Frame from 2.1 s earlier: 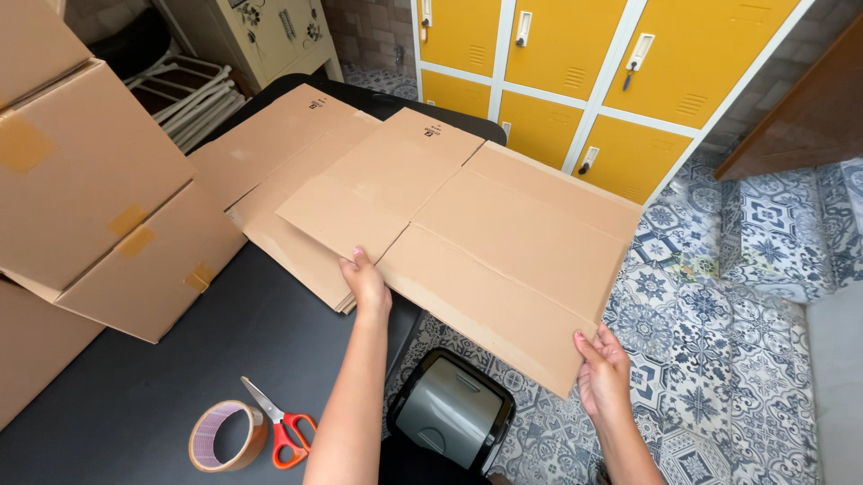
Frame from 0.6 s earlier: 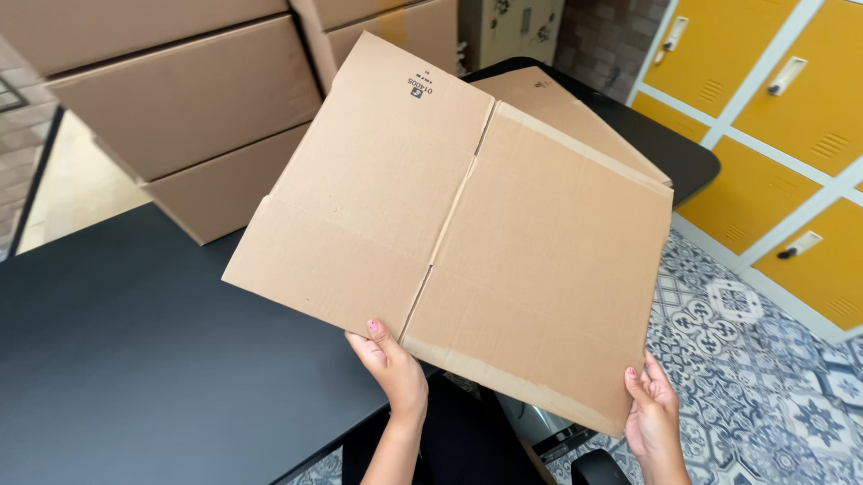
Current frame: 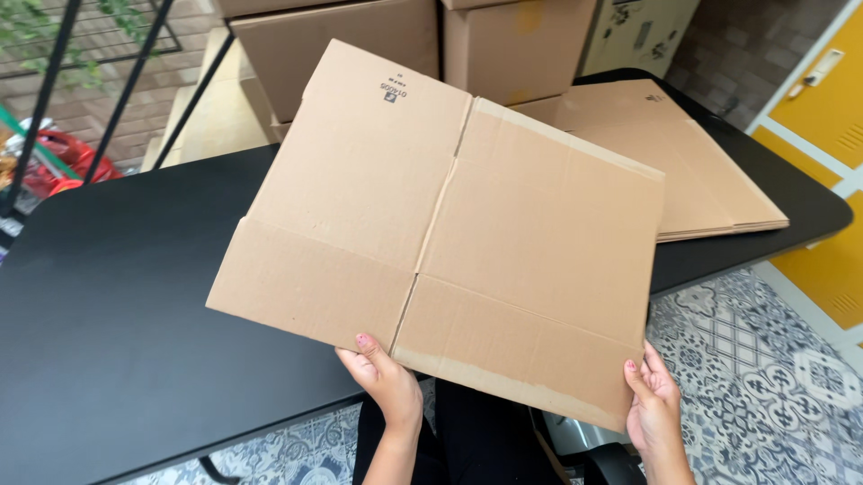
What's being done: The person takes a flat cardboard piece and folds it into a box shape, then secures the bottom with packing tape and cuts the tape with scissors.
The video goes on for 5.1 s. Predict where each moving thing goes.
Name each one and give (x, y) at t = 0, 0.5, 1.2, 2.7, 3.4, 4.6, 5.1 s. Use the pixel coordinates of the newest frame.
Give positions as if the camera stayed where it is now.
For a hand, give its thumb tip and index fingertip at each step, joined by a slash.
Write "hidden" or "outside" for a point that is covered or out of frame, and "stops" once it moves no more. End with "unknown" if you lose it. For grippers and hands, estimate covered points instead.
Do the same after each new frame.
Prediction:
brown cardboard box: (452, 236) (325, 284) (305, 293) (290, 277) (280, 275) (283, 268) (255, 260)
left hand: (359, 336)/(353, 322) (243, 411)/(242, 400) (250, 393)/(230, 393) (228, 370)/(211, 382) (199, 374)/(197, 389) (232, 358)/(229, 365) (181, 345)/(190, 346)
right hand: (628, 366)/(646, 339) (516, 327)/(518, 296) (458, 290)/(462, 269) (434, 283)/(449, 263) (357, 355)/(369, 296) (346, 306)/(338, 297) (364, 284)/(338, 284)

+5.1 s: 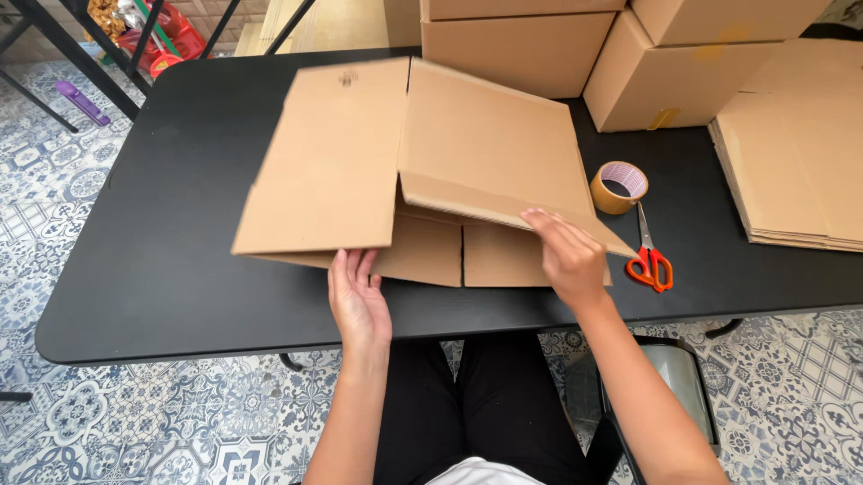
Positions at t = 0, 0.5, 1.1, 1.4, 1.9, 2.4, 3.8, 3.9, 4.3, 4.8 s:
brown cardboard box: (429, 175) (471, 128) (520, 123) (516, 133) (510, 135) (491, 136) (485, 124) stops
left hand: (343, 248)/(344, 250) (384, 195)/(365, 173) (386, 229)/(384, 211) (388, 230)/(383, 207) (381, 232)/(374, 212) (367, 226)/(352, 206) (411, 245)/(412, 240) (424, 244)/(421, 219) (464, 208)/(433, 172) (454, 263)/(439, 217)
right hand: (540, 226)/(513, 220) (604, 224)/(606, 214) (624, 213)/(628, 202) (642, 166)/(726, 157) (541, 157)/(520, 123) (533, 151)/(503, 115) (541, 92)/(522, 97) (541, 71)/(524, 82) (515, 150)/(523, 82) (518, 122)/(519, 86)

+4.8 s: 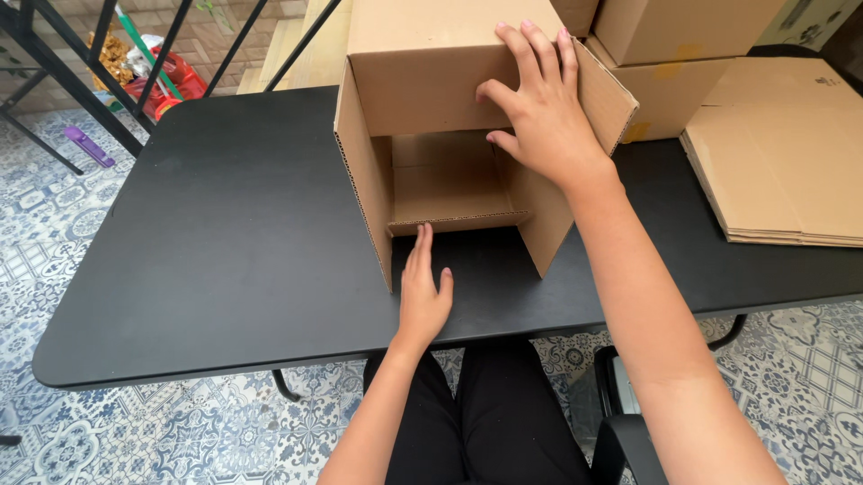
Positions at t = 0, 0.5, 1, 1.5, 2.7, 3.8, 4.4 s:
brown cardboard box: (465, 131) (457, 130) (459, 130) (468, 118) (453, 94) (494, 126) (501, 108)
left hand: (443, 269)/(427, 226) (401, 266)/(379, 229) (415, 224)/(386, 216) (427, 163)/(400, 142) (476, 122)/(441, 50) (456, 121)/(455, 79) (338, 121)/(354, 80)
right hand: (493, 133)/(490, 100) (484, 135)/(481, 104) (468, 132)/(462, 102) (505, 82)/(482, 44) (473, 143)/(562, 81) (624, 75)/(619, 55) (627, 86)/(681, 31)

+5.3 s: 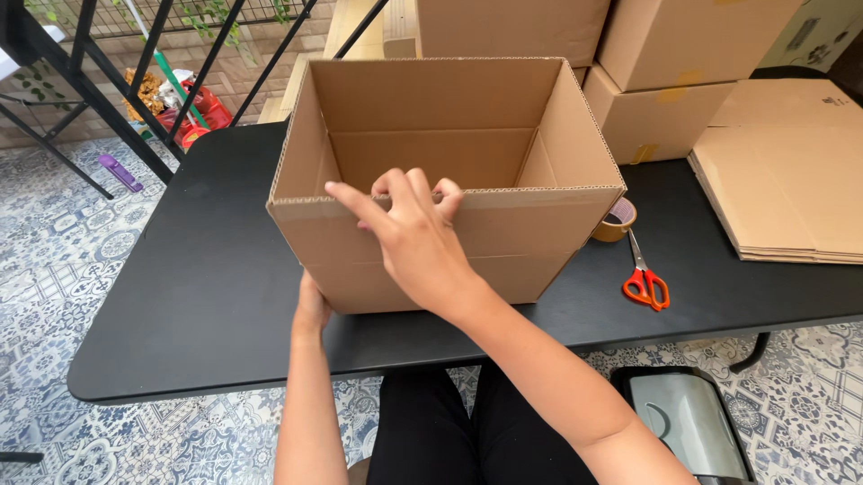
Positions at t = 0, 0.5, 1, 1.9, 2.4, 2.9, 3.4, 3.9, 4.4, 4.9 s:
brown cardboard box: (442, 189) (442, 188) (452, 193) (452, 193) (459, 203) (453, 203) (454, 216) (457, 214) stops
left hand: (302, 238)/(333, 229) (305, 249)/(277, 196) (333, 233)/(345, 233) (330, 224)/(343, 208) (359, 233)/(386, 212) (475, 246)/(453, 203) (477, 248)/(453, 206) (445, 223)/(423, 190) (430, 211)/(428, 189) (436, 215)/(438, 196)
right hand: (390, 211)/(335, 188) (415, 194)/(410, 150) (617, 192)/(586, 167) (555, 207)/(555, 206) (552, 220)/(564, 159) (483, 122)/(475, 58) (472, 203)/(453, 187) (481, 207)/(451, 194) (484, 209)/(450, 192) (673, 181)/(675, 170)

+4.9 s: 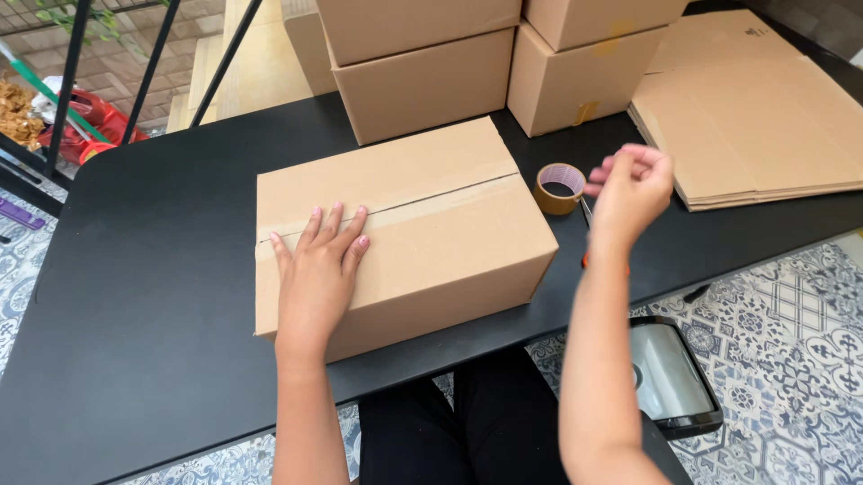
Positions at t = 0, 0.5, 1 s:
roll of brown packing tape: (560, 187) (559, 188) (565, 128)
right hand: (623, 156)/(623, 144) (574, 180)/(586, 197) (558, 160)/(573, 146)

